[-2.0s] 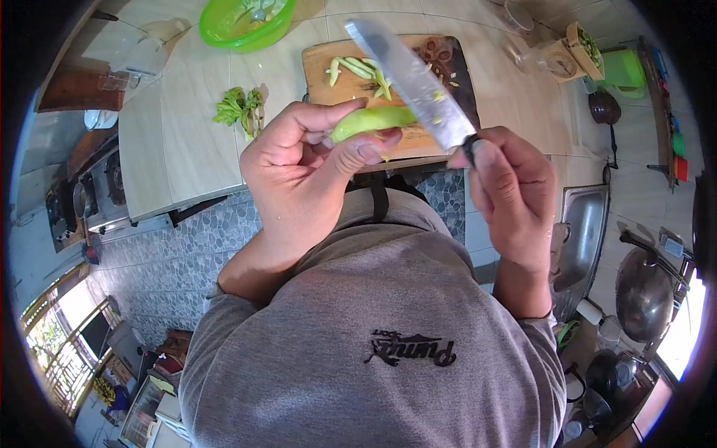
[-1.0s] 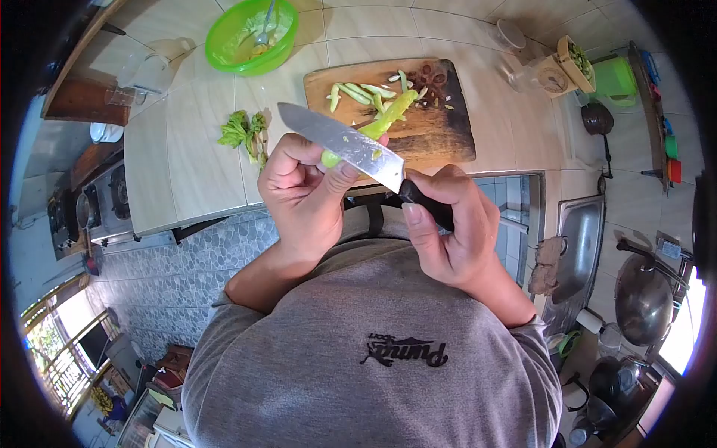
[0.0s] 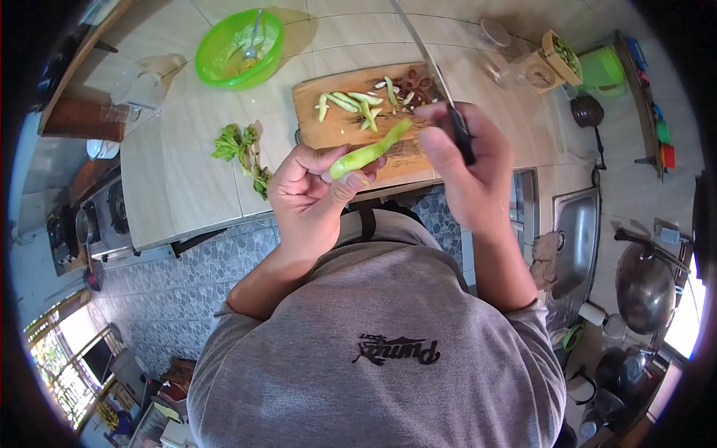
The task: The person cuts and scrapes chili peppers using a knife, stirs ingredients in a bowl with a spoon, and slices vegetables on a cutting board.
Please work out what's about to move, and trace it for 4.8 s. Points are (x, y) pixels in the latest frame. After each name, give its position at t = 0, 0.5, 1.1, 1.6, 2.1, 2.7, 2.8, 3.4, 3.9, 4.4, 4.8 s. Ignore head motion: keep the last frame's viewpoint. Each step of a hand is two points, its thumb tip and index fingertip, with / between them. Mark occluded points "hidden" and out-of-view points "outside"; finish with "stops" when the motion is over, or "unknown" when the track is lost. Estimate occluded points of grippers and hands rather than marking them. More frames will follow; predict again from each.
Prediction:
black-handled kitchen knife: (435, 72) (405, 85) (419, 177) (417, 207) (426, 199) (411, 210) (411, 211) (408, 223) (408, 223) (411, 215) (406, 226)
long pale green chili pepper piece: (375, 150) (379, 190) (393, 208) (390, 209) (405, 205) (403, 207) (405, 209) (414, 219) (417, 222) (422, 224) (420, 235)
left hand: (355, 175)/(340, 161) (339, 159)/(392, 182) (368, 178)/(394, 172) (375, 180)/(398, 173) (382, 179)/(412, 171) (410, 181)/(406, 195) (411, 182)/(408, 199) (416, 195)/(418, 204) (414, 196)/(428, 194) (411, 203)/(424, 190) (418, 215)/(430, 208)
right hand: (425, 132)/(430, 129) (400, 162)/(398, 157) (455, 216)/(466, 189) (452, 227)/(474, 209) (458, 220)/(481, 207) (453, 233)/(469, 216) (452, 234)/(468, 219) (452, 246)/(470, 229) (450, 243)/(465, 227) (454, 239)/(473, 231) (454, 248)/(467, 229)

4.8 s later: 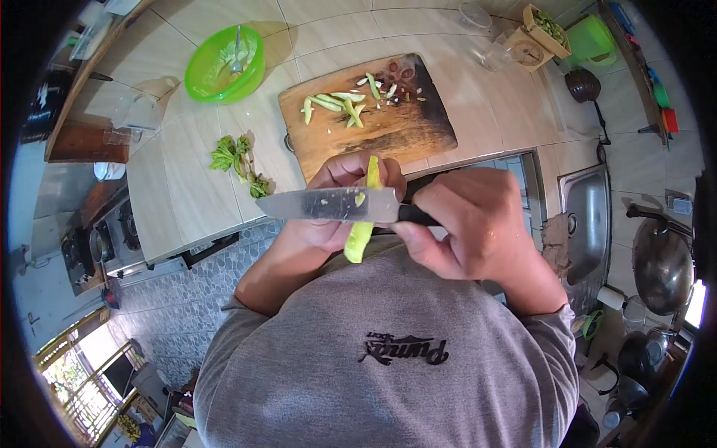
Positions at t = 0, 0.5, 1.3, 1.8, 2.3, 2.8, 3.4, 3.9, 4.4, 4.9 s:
black-handled kitchen knife: (354, 205) (342, 207) (348, 186) (357, 185) (360, 179) (382, 176) (396, 182) (391, 179) (403, 172) (416, 88)
long pale green chili pepper piece: (367, 213) (339, 212) (340, 200) (341, 200) (346, 199) (351, 201) (352, 202) (371, 207) (379, 205) (367, 161)
left hand: (358, 191)/(379, 185) (335, 190)/(358, 188) (329, 180)/(355, 172) (331, 167)/(358, 169) (345, 167)/(364, 163) (347, 170)/(365, 169) (342, 171)/(368, 167) (350, 181)/(377, 167) (371, 188)/(380, 165) (355, 140)/(368, 133)
right hand: (409, 224)/(422, 203) (398, 228)/(405, 204) (400, 209)/(416, 188) (408, 207)/(424, 190) (411, 202)/(429, 186) (429, 199)/(446, 184) (450, 202)/(461, 185) (442, 200)/(461, 185) (453, 193)/(463, 174) (445, 119)/(470, 131)

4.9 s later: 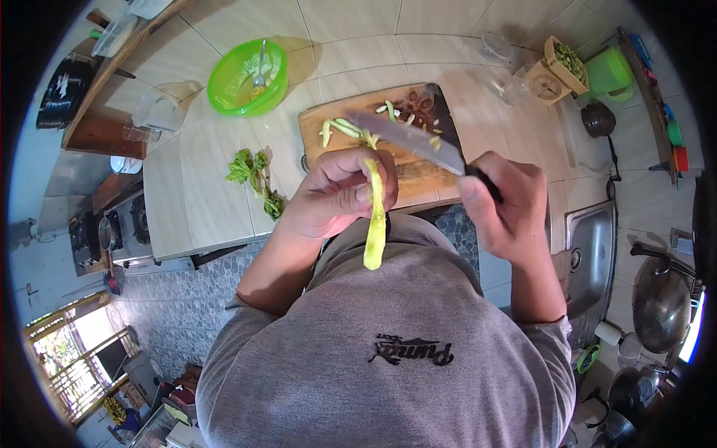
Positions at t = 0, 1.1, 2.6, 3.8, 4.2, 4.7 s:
black-handled kitchen knife: (430, 148) (502, 58) (579, 72) (371, 118) (376, 120) (335, 128)
long pale green chili pepper piece: (378, 218) (392, 142) (427, 136) hidden (345, 171) (345, 171)
left hand: (368, 199)/(380, 191) (402, 121)/(399, 123) (452, 113)/(452, 106) (316, 157)/(313, 153) (275, 207)/(277, 198) (258, 210)/(260, 199)
right hand: (454, 183)/(476, 192) (498, 76)/(501, 81) (572, 73)/(568, 73) (374, 141)/(391, 147) (371, 136)/(388, 140) (345, 158)/(352, 148)

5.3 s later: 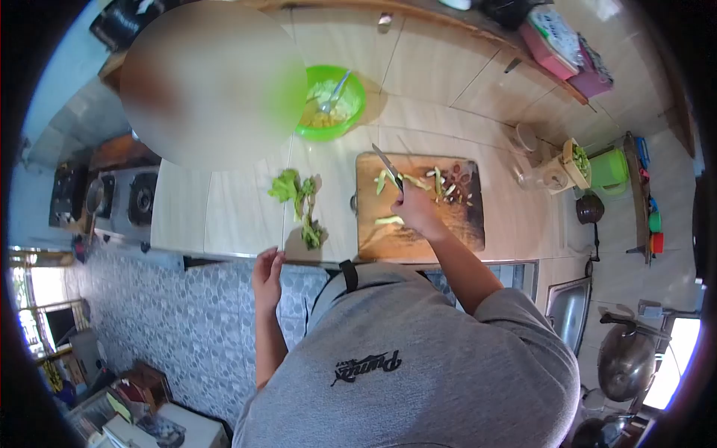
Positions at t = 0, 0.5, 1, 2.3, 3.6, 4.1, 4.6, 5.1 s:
black-handled kitchen knife: (391, 169) (556, 176) (627, 178) (410, 181) (233, 180) (230, 184) (240, 178) (239, 183)
metal spoon: (334, 94) (334, 94) (334, 94) (334, 94) (320, 100) (333, 86) (319, 107) (338, 107)
left hand: (279, 259)/(277, 250) (268, 273)/(266, 269) (345, 312)/(342, 313) (436, 238)/(424, 219) (246, 201)/(241, 212) (244, 205)/(237, 215) (251, 200)/(244, 210) (250, 204)/(244, 215)
right hand: (396, 205)/(400, 193) (545, 184)/(549, 184) (619, 167)/(621, 174) (422, 202)/(395, 197) (329, 93)/(329, 90) (340, 80)/(340, 80) (319, 98)/(325, 96) (344, 93)/(346, 92)

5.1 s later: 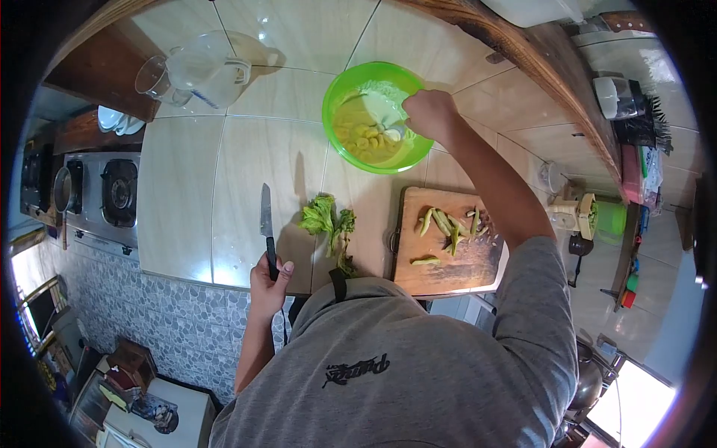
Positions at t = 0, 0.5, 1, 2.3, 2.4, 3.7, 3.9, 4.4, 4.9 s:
black-handled kitchen knife: (268, 227) (271, 222) (267, 229) (269, 232) (270, 232) (266, 243) (267, 244) (266, 242) (262, 249)
metal spoon: (399, 129) (356, 127) (380, 125) (360, 98) (363, 97) (383, 97) (378, 95) (385, 95) (385, 123)
left hand: (290, 263)/(279, 270) (295, 260)/(282, 268) (292, 265)/(279, 273) (295, 268)/(282, 275) (296, 269)/(282, 276) (285, 276)/(283, 284) (284, 276)/(282, 283) (280, 274)/(283, 282) (278, 279)/(279, 287)
right hand: (416, 118)/(416, 115) (367, 127)/(377, 124) (387, 124)/(396, 119) (385, 100)/(385, 103) (391, 102)/(390, 104) (408, 101)/(411, 91) (409, 103)/(406, 97) (415, 108)/(412, 102) (399, 128)/(400, 118)

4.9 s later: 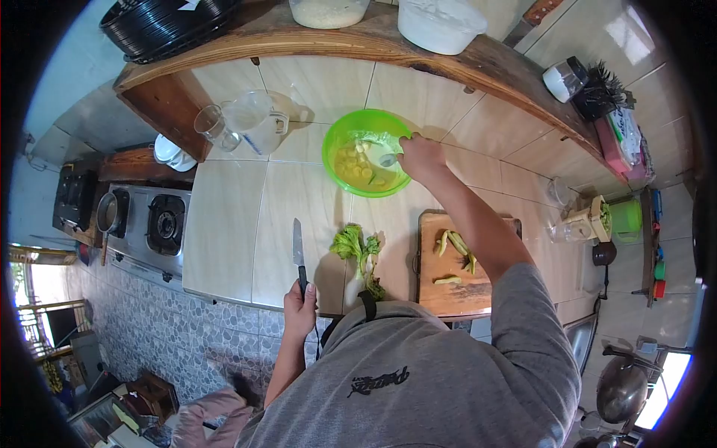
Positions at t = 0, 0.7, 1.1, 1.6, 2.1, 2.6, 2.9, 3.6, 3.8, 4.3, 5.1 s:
black-handled kitchen knife: (299, 258) (296, 285) (298, 302) (319, 302) (383, 309) (479, 338) (495, 340) (500, 328) (487, 329) (457, 313) (448, 313)
metal spoon: (394, 157) (391, 172) (385, 186) hidden hidden hidden hidden hidden hidden hidden hidden
left hand: (312, 283)/(312, 293) (311, 312)/(312, 320) (312, 328)/(317, 337) (331, 330)/(330, 337) (387, 338)/(382, 344) (478, 358)/(467, 363) (491, 360)/(481, 363) (494, 351)/(480, 354) (483, 354)/(470, 356) (456, 346)/(447, 338) (460, 344)/(435, 339)
right hand: (405, 157)/(405, 150) (393, 175)/(397, 167) (389, 187)/(398, 181) (501, 240)/(499, 245) (619, 420)/(616, 409) unknown

